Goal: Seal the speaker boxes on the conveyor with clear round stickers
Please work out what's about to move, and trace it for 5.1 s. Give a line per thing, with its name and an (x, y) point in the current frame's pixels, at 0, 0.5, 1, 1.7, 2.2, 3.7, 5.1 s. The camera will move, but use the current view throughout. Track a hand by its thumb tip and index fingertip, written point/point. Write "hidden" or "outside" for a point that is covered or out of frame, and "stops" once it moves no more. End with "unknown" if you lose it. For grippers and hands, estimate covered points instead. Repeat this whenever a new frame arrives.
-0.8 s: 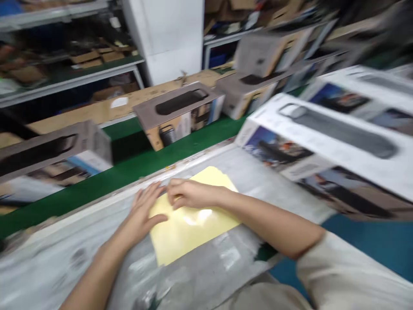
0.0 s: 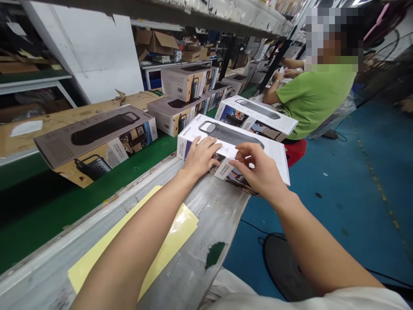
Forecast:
speaker box with tan and blue side: (98, 142) (98, 142) (98, 142) (98, 142) (98, 142) (98, 142) (69, 155)
clear round sticker: hidden hidden hidden hidden (121, 243) (112, 253) (79, 154)
left hand: (218, 162)/(223, 146) (219, 161)/(222, 147) (202, 158)/(212, 151) (117, 251)/(123, 245) (117, 252)/(115, 255) (114, 253)/(123, 250) (78, 173)/(71, 159)
right hand: (232, 161)/(234, 151) (231, 164)/(231, 148) (237, 143)/(239, 142) (135, 254)/(130, 260) (126, 239)/(125, 246) (138, 253)/(100, 259) (89, 164)/(64, 140)

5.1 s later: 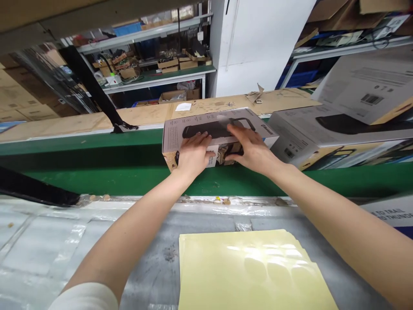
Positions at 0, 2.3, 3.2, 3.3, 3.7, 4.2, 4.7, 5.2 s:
speaker box with tan and blue side: (218, 136) (192, 146) (175, 189) stops
clear round sticker: hidden hidden hidden hidden (251, 282) (257, 286) (265, 298) (281, 309)
left hand: (210, 152)/(212, 138) (160, 142)/(149, 141) (225, 263)/(233, 268) (224, 262)/(233, 271) (226, 268)/(234, 276) (226, 267)/(232, 275) (225, 260)/(231, 272) (226, 261)/(231, 270)
right hand: (224, 150)/(224, 121) (241, 231)/(229, 227) (268, 296)/(244, 283) (271, 305)/(246, 292) (263, 293)/(247, 289) (264, 292)/(249, 289) (274, 306)/outside outside

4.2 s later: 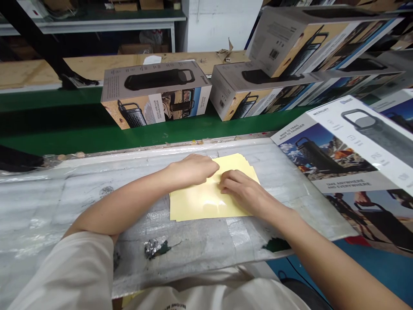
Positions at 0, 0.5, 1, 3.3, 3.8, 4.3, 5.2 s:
speaker box with tan and blue side: (156, 93) (156, 93) (156, 93) (156, 93) (156, 93) (141, 112) (142, 121)
clear round sticker: (221, 186) (225, 186) (233, 183) hidden hidden (186, 114) (126, 87)
left hand: (202, 178)/(206, 180) (201, 175)/(205, 180) (201, 176)/(205, 180) (195, 177)/(203, 178) (196, 164)/(202, 172) (124, 80)/(127, 87) (111, 82)/(119, 84)
right hand: (225, 187)/(216, 189) (230, 188)/(229, 191) (239, 184)/(242, 181) unknown

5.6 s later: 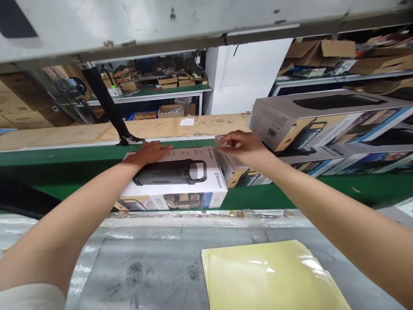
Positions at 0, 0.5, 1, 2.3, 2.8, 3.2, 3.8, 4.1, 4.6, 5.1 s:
speaker box with tan and blue side: (174, 179) (150, 178) (137, 176) (122, 180) (122, 180) (122, 180) (122, 180) (122, 180) (113, 178) (111, 179)
clear round sticker: (217, 143) (210, 158) (193, 157) (215, 170) (217, 172) (218, 176) (222, 176) (233, 169) (162, 154) (158, 155)
left hand: (173, 147)/(170, 151) (203, 150)/(202, 152) (187, 145)/(190, 147) (220, 180)/(214, 166) (220, 185)/(211, 174) (222, 187)/(215, 181) (223, 183)/(213, 187) (217, 180)/(207, 183) (164, 149)/(164, 145) (160, 155)/(162, 153)
right hand: (217, 148)/(219, 145) (207, 161)/(208, 150) (192, 158)/(197, 153) (224, 165)/(226, 173) (225, 168)/(226, 176) (223, 170)/(223, 178) (233, 170)/(230, 174) (240, 158)/(246, 160) (162, 156)/(168, 154) (152, 159)/(161, 151)

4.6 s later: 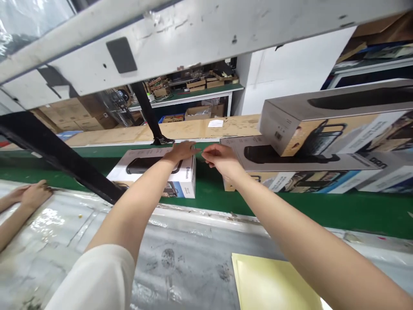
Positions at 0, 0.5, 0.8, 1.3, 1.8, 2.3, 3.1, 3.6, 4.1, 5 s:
speaker box with tan and blue side: (154, 172) (153, 173) (152, 172) (153, 172) (151, 172) (149, 170) (175, 192) (175, 192) hidden hidden
clear round sticker: (199, 152) (193, 154) (190, 155) (189, 159) (191, 162) hidden hidden hidden hidden hidden
clear round sticker: hidden hidden hidden hidden hidden hidden outside outside outside (310, 263)
left hand: (198, 149)/(197, 144) (194, 154)/(195, 153) (192, 153)/(194, 153) (191, 153)/(192, 152) (191, 153)/(192, 152) (188, 150)/(186, 146) outside outside outside outside
right hand: (199, 155)/(205, 153) (187, 158)/(196, 150) (186, 160)/(194, 152) (180, 161)/(191, 157) (189, 162)/(191, 157) (204, 217)/(183, 205) outside outside outside (355, 302)/(301, 261)

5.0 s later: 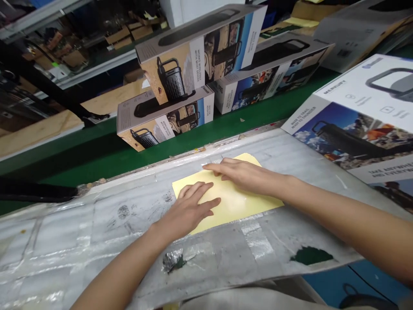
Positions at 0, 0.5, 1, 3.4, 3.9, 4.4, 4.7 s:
speaker box with tan and blue side: (201, 52) (201, 52) (201, 52) (256, 98) (380, 94) (380, 94) hidden
clear round sticker: (205, 165) (200, 170) (227, 149) hidden hidden (194, 105) (139, 88)
right hand: (227, 174)/(201, 167) (228, 176)/(203, 176) (233, 159)/(229, 148) unknown

